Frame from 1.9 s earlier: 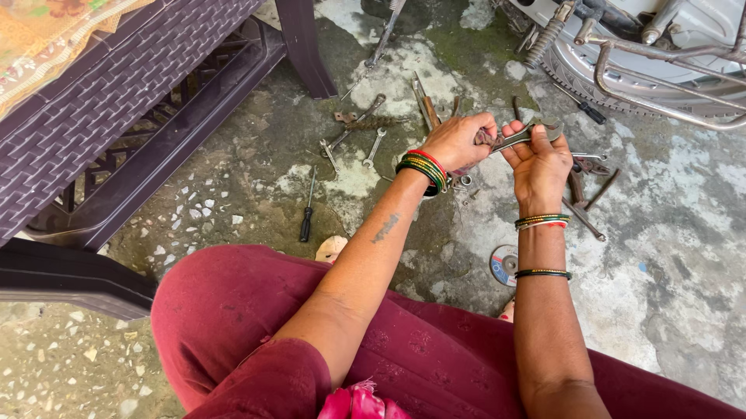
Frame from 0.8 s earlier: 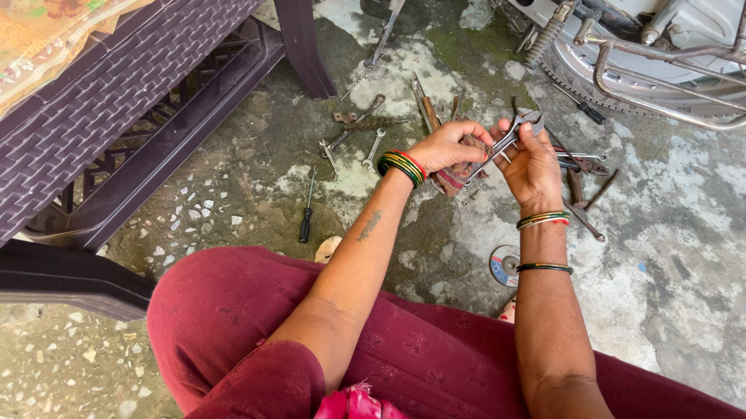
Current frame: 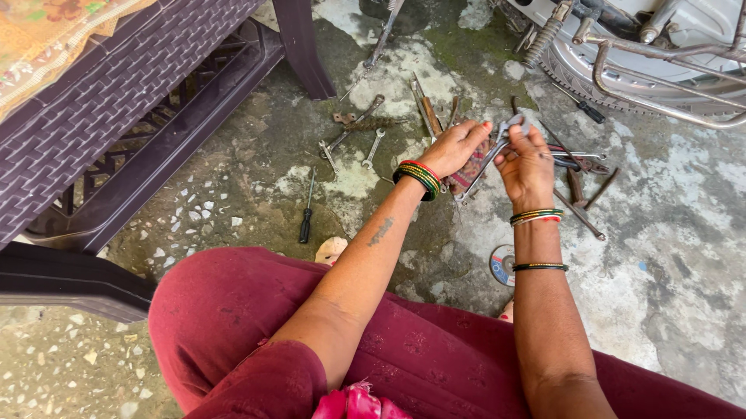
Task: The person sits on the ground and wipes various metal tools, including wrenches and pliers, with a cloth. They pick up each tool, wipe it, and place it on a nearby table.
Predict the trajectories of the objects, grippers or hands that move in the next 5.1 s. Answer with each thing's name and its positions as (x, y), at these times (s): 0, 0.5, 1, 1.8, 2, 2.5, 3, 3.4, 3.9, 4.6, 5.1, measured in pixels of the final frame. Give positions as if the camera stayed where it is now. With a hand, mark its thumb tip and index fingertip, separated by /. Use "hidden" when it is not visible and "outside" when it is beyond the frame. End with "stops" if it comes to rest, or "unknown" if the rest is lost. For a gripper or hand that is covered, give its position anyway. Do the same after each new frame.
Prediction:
adjustable wrench: (491, 156) (485, 155) (464, 137) (461, 126) (438, 121) (474, 131) (483, 118) (485, 125) (484, 141) (480, 135) (477, 135)
dirty maroon cloth: (469, 166) (461, 173) (450, 160) (450, 153) (506, 142) (497, 114) (494, 127) (510, 117) (521, 120) (499, 120) (494, 120)
left hand: (487, 122)/(480, 128) (493, 136)/(473, 146) (462, 122)/(464, 131) (449, 108)/(464, 113) (438, 105)/(444, 122) (468, 123)/(475, 139) (481, 114)/(480, 129) (487, 122)/(486, 138) (476, 130)/(483, 157) (484, 145)/(478, 124) (480, 152)/(479, 124)
right hand: (515, 127)/(514, 121) (508, 128)/(509, 124) (497, 120)/(499, 113) (470, 144)/(472, 131) (519, 143)/(521, 128) (493, 119)/(505, 104) (488, 131)/(496, 117) (509, 123)/(514, 108) (519, 123)/(522, 109) (503, 128)/(500, 114) (496, 127)/(491, 115)

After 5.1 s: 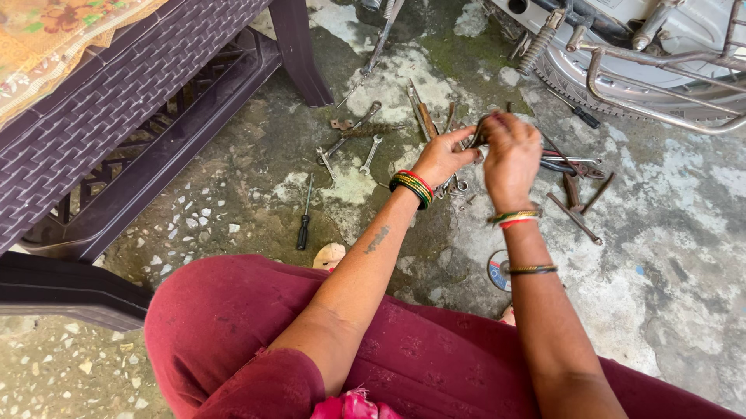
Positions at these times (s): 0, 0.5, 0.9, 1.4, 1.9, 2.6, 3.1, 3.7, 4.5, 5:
adjustable wrench: (474, 140) (477, 128) (451, 136) (433, 124) (425, 117) (421, 116) (429, 122) (447, 130) (471, 157) (457, 148)
dirty maroon cloth: (491, 125) (494, 117) (459, 137) (446, 134) (437, 143) (439, 151) (464, 165) (454, 144) (500, 110) (504, 118)
left hand: (477, 156)/(476, 129) (472, 137)/(473, 125) (448, 125)/(453, 119) (429, 105)/(438, 105) (419, 95)/(442, 99) (414, 94)/(432, 97) (432, 99)/(437, 104) (443, 110)/(459, 106) (477, 133)/(487, 125) (460, 122)/(471, 112)
right hand: (493, 132)/(487, 120) (496, 131)/(493, 113) (459, 146)/(454, 134) (442, 148)/(434, 135) (437, 160)/(425, 147) (436, 166)/(427, 156) (470, 149)/(462, 142) (454, 147)/(450, 136) (505, 117)/(514, 94) (507, 126)/(509, 112)

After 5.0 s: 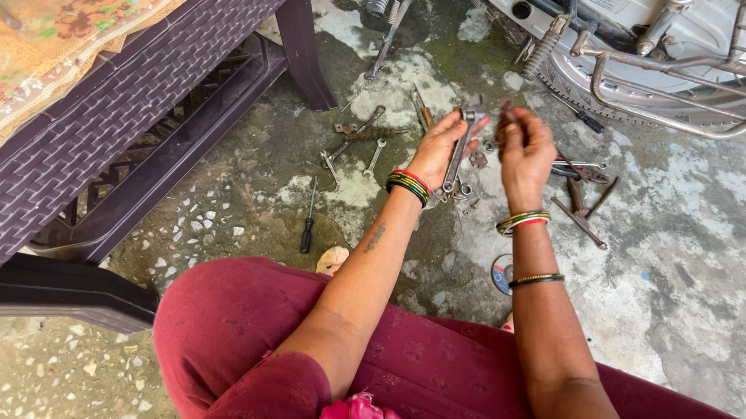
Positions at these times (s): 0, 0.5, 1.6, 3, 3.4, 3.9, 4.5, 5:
adjustable wrench: (459, 149) (464, 150) (457, 153) (462, 157) (462, 157) (460, 160) (463, 155) (438, 147)
dirty maroon cloth: (507, 120) (498, 122) (483, 142) (488, 142) (485, 133) (476, 129) (495, 112) (456, 174)
left hand: (462, 124)/(473, 114) (468, 129)/(474, 111) (463, 127)/(474, 121) (471, 132)/(476, 135) (473, 144)/(464, 135) (468, 144)/(470, 123) (470, 145)/(473, 126) (439, 134)/(437, 121)
right hand: (510, 127)/(512, 113) (505, 136)/(500, 125) (482, 161)/(471, 130) (490, 147)/(485, 133) (494, 143)/(489, 126) (486, 146)/(476, 132) (503, 124)/(501, 104) (462, 156)/(459, 145)

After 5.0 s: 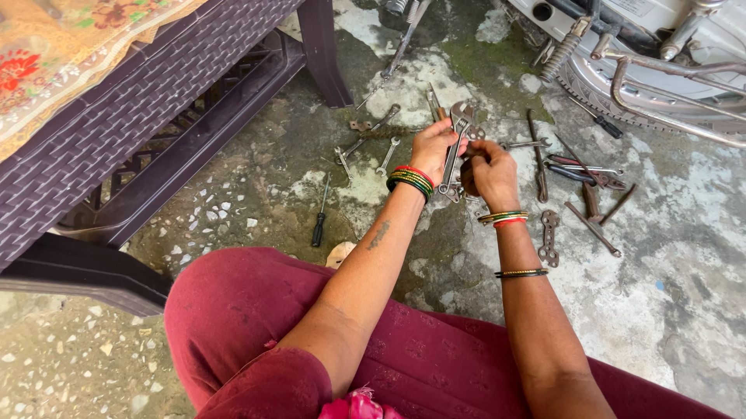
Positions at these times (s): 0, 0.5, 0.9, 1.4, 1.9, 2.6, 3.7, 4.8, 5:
adjustable wrench: (453, 148) (436, 136) (371, 95) (279, 82) (158, 71) outside outside outside outside
dirty maroon cloth: (470, 176) (422, 217) stops
left hand: (454, 134)/(453, 121) (431, 122)/(431, 113) (371, 61)/(375, 69) (259, 33)/(272, 40) (109, 14)/(147, 24) outside outside outside outside
right hand: (477, 157)/(474, 146) (440, 145)/(438, 142) (383, 93)/(379, 91) (286, 73)/(283, 73) (174, 64)/(169, 62) outside outside outside outside

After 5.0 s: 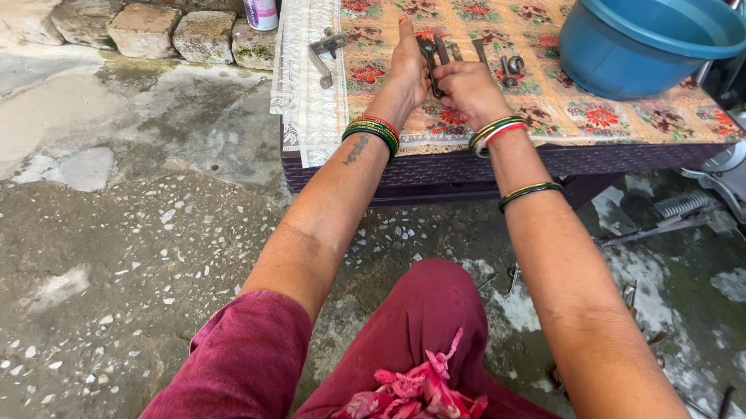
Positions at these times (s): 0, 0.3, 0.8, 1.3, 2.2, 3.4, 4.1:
dirty maroon cloth: (575, 385) (575, 385) (575, 385) (575, 385) (575, 385) (603, 382) (674, 364)
silver open-ended spanner: (567, 313) (567, 313) (567, 313) (567, 313) (567, 313) (598, 352) hidden
left hand: (404, 21)/(418, 43) (454, 19)/(468, 36) (618, 142)/(590, 130) (656, 243)/(647, 256) (604, 331)/(598, 332) (575, 358)/(581, 363) (653, 366)/(666, 369)
right hand: (441, 83)/(433, 75) (489, 94)/(482, 87) (616, 160)/(596, 158) (667, 263)/(657, 256) (615, 344)/(614, 338) (615, 385)/(626, 374) (678, 368)/(687, 362)

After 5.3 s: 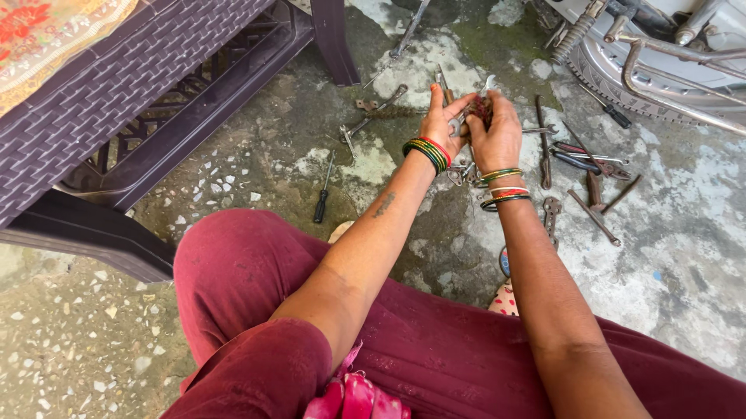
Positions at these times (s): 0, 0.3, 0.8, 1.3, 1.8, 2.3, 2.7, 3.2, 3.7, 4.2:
dirty maroon cloth: (479, 112) (450, 136) (452, 131) (460, 156) (474, 110) (470, 115) (463, 117) (460, 114) (493, 94) (498, 94)
silver open-ended spanner: (469, 109) (451, 104) (455, 104) (459, 99) (471, 106) (464, 108) (462, 96) (468, 93) (473, 116) (472, 121)
left hand: (430, 85)/(475, 96) (405, 85)/(456, 91) (413, 83)/(461, 92) (432, 85)/(461, 94) (451, 88)/(470, 101) (448, 88)/(469, 101) (444, 80)/(465, 91) (453, 87)/(464, 96) (474, 110)/(479, 106) (468, 118)/(473, 116)
right hand: (470, 116)/(487, 93) (439, 140)/(437, 131) (447, 137)/(442, 128) (450, 135)/(443, 128) (473, 106)/(471, 95) (476, 101)/(475, 92) (463, 121)/(459, 111) (466, 118)/(461, 102) (494, 108)/(490, 91) (497, 97)/(496, 86)

